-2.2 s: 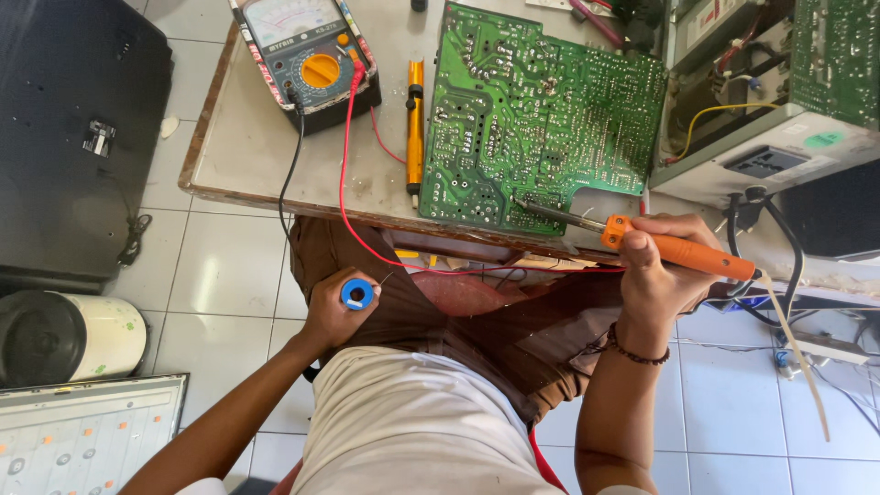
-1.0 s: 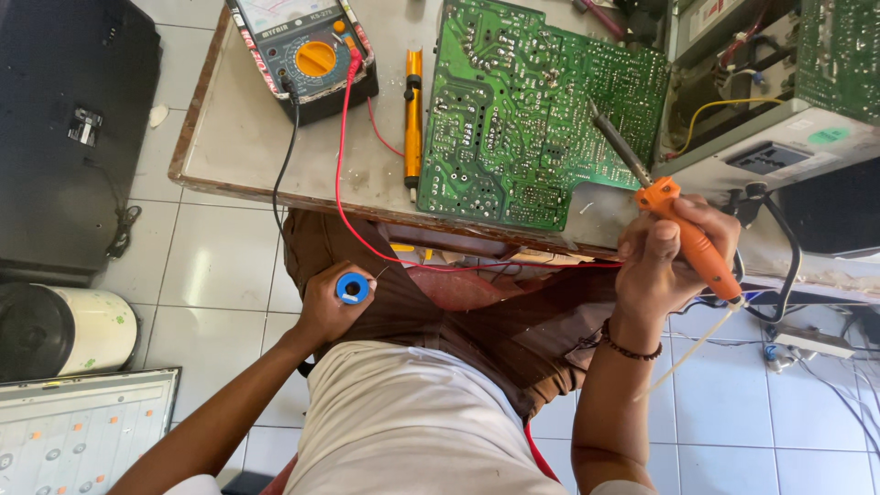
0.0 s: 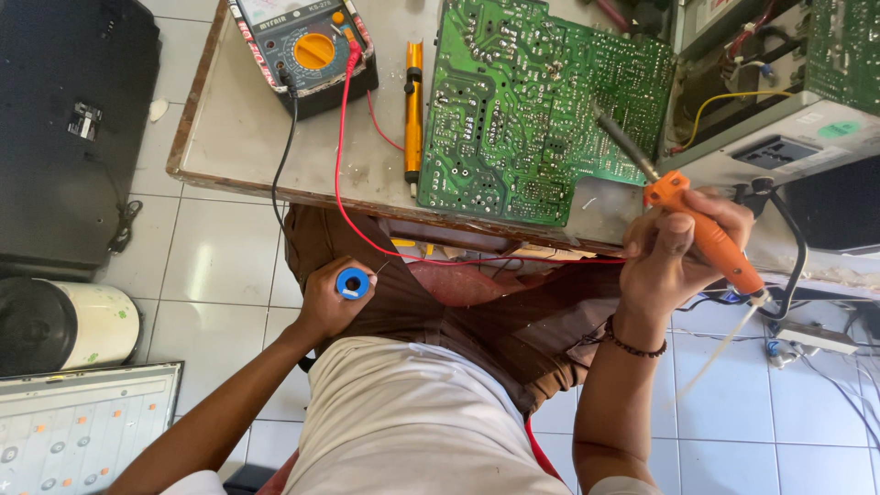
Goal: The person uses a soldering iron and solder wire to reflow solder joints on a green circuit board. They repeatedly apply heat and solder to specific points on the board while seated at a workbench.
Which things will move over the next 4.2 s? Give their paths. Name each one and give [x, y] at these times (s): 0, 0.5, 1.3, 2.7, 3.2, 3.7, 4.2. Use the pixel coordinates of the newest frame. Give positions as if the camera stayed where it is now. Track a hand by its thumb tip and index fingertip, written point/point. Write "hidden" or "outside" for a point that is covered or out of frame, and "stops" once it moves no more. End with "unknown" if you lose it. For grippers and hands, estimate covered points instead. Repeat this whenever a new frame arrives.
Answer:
orange soldering iron: [677, 201] [674, 210] [683, 257] [686, 257] [686, 254] [678, 254] [677, 254]
right hand: [690, 225]/[692, 210] [705, 229]/[697, 217] [724, 262]/[705, 273] [728, 264]/[702, 270] [730, 259]/[709, 265] [719, 258]/[698, 268] [719, 258]/[700, 269]

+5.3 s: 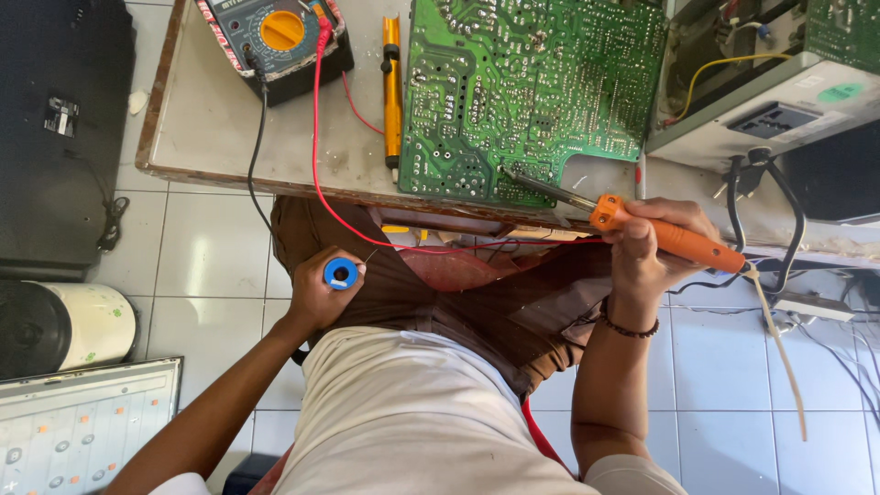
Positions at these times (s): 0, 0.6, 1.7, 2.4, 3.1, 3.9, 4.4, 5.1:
orange soldering iron: [623, 219] [620, 219] [619, 218] [636, 195] [634, 180] [693, 204] [522, 259] [555, 260]
blue solder wire spool: [340, 274] [340, 273] [339, 273] [339, 274] [350, 307] [351, 301] [421, 331] [439, 310]
left hand: [363, 269]/[359, 271] [364, 269]/[358, 270] [363, 268]/[358, 270] [363, 269]/[359, 270] [370, 296]/[370, 289] [374, 290]/[369, 281] [454, 316]/[462, 307] [472, 282]/[485, 276]
right hand: [639, 224]/[636, 211] [636, 218]/[632, 211] [646, 217]/[630, 207] [667, 239]/[652, 199] [646, 219]/[649, 189] [736, 211]/[730, 215] [487, 331]/[504, 318] [519, 299]/[534, 311]

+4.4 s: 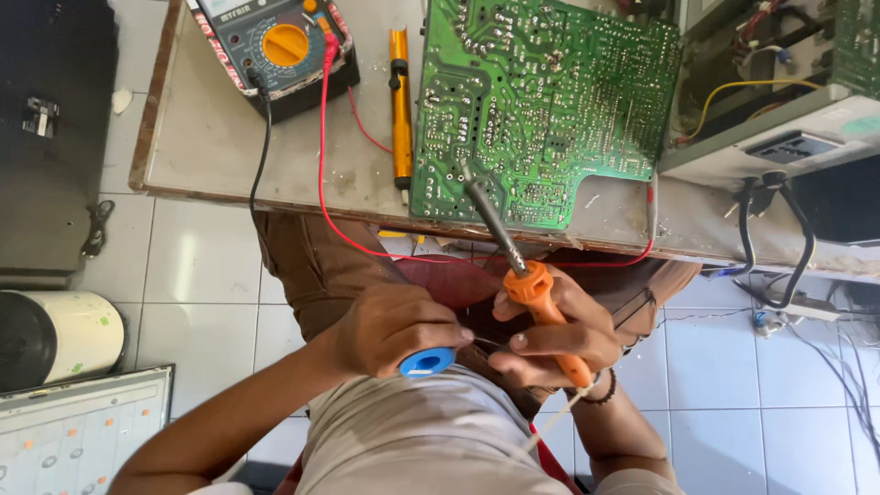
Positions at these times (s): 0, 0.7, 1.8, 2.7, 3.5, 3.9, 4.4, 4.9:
orange soldering iron: [529, 285] [562, 284] [632, 249] [630, 269] [623, 271] [625, 272] [619, 275] [617, 275]
blue solder wire spool: [426, 360] [454, 346] [422, 251] [471, 263] [475, 262] [478, 260] [481, 257] [392, 205]
left hand: [461, 344]/[468, 334] [482, 315]/[496, 310] [442, 242]/[436, 240] [461, 244]/[463, 246] [459, 242]/[465, 247] [459, 243]/[467, 245] [455, 244]/[465, 243] [406, 184]/[372, 190]
right hand: [493, 359]/[512, 347] [525, 323]/[541, 336] [689, 257]/[649, 242] [671, 266]/[653, 269] [666, 269]/[746, 305] [670, 263]/[652, 264] [664, 273]/[734, 313] [663, 273]/[734, 333]

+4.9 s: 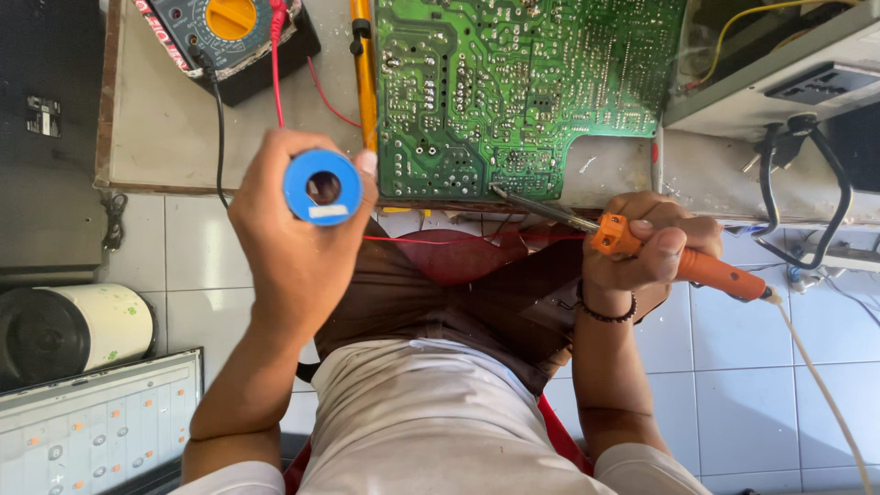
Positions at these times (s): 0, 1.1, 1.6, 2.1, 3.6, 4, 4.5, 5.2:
orange soldering iron: [627, 239] [631, 239] [629, 239] [628, 237] [623, 241] [620, 240] [621, 240] [658, 230]
blue solder wire spool: [322, 188] hidden hidden [312, 129] stops
orange desoldering pump: [364, 74] [364, 74] [372, 97] [364, 75] [382, 201] [396, 234] [400, 235] [305, 389]
left hand: [372, 158]/[332, 168] [351, 79]/[345, 54] [339, 54]/outside [364, 74]/outside [441, 216]/[403, 135] [464, 242]/[435, 175] [469, 243]/[452, 202] [299, 474]/[370, 405]
right hand: [678, 235]/[760, 297] [680, 230]/[666, 237] [678, 228]/[659, 234] [676, 226]/[658, 234] [668, 230]/[647, 237] [662, 232]/[642, 240] [663, 230]/[640, 238] [713, 217]/[733, 223]

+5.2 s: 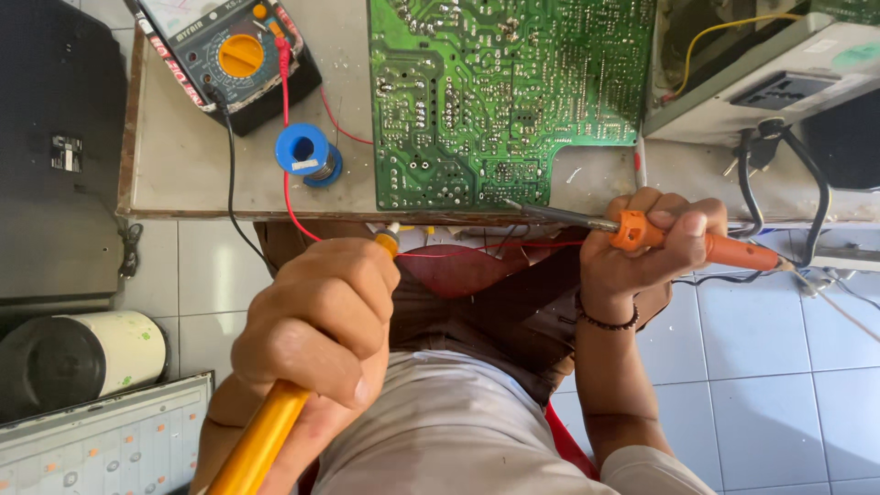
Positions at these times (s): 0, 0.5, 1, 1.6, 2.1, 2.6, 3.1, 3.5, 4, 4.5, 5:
orange soldering iron: [643, 234] [641, 235] [650, 236] [693, 225] [719, 204] [706, 201] [701, 207] [699, 211] [697, 217] [683, 229] [679, 231]
blue solder wire spool: [307, 154] [307, 154] [307, 154] [307, 154] [307, 154] [307, 154] [315, 148] [301, 168] [476, 241] [521, 217] [526, 213]
orange desoldering pump: [303, 378] [368, 338] [401, 308] [418, 264] [280, 187] [350, 107] stops
left hand: [293, 433]/[362, 392] [336, 352]/[377, 342] [399, 300]/[413, 295] [419, 283]/[429, 261] [300, 212]/[274, 129] [305, 116]/[321, 16] [345, 170]/[293, 110] [325, 172]/[274, 139] [505, 274]/[489, 202] [499, 229]/[541, 162] [509, 226]/[547, 158]
right hand: [695, 220]/[714, 223] [697, 222]/[713, 229] [706, 223]/[689, 231] [756, 199]/[729, 216] [790, 182]/[755, 200] [770, 182]/[732, 206] [765, 190]/[732, 212] [765, 197]/[726, 212] [758, 200]/[732, 217] [733, 210]/[712, 227] [723, 213]/[703, 228]

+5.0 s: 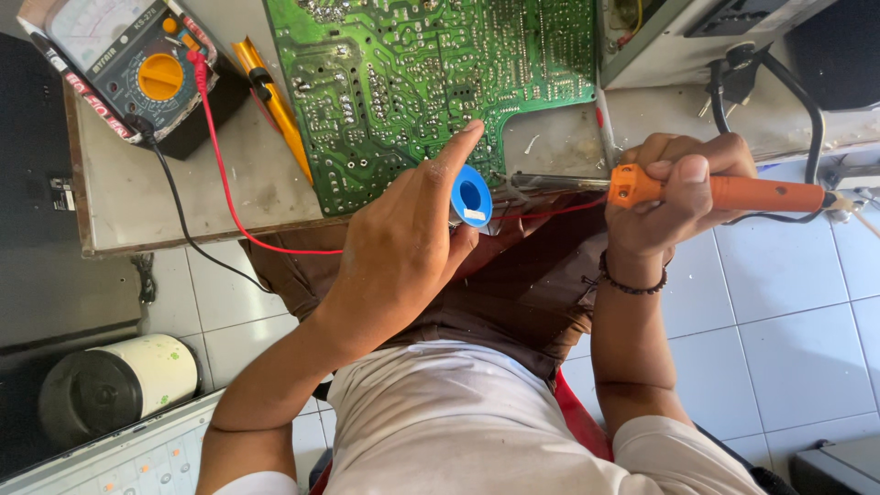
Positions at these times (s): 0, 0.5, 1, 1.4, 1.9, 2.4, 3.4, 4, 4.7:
blue solder wire spool: [469, 197] [471, 197] [447, 229] [267, 296] [223, 144] [210, 161] stops
orange desoldering pump: [275, 110] [275, 110] [275, 110] [275, 110] [275, 110] [275, 110] [293, 155] [116, 125] [298, 101]
left hand: [461, 211]/[476, 135] [465, 209]/[477, 133] [465, 236]/[453, 174] [296, 279]/[244, 280] [243, 151]/[215, 121] [258, 170]/[260, 147] [302, 209]/[296, 170] [90, 187]/[127, 138] [331, 145]/[339, 71]
right hand: [692, 162]/[676, 180] [688, 164]/[676, 181] [686, 163]/[671, 186] [684, 159]/[671, 184] [690, 161]/[677, 181] [686, 162]/[674, 182] [699, 158]/[822, 179] [690, 155]/[677, 176] [689, 160]/[678, 180]

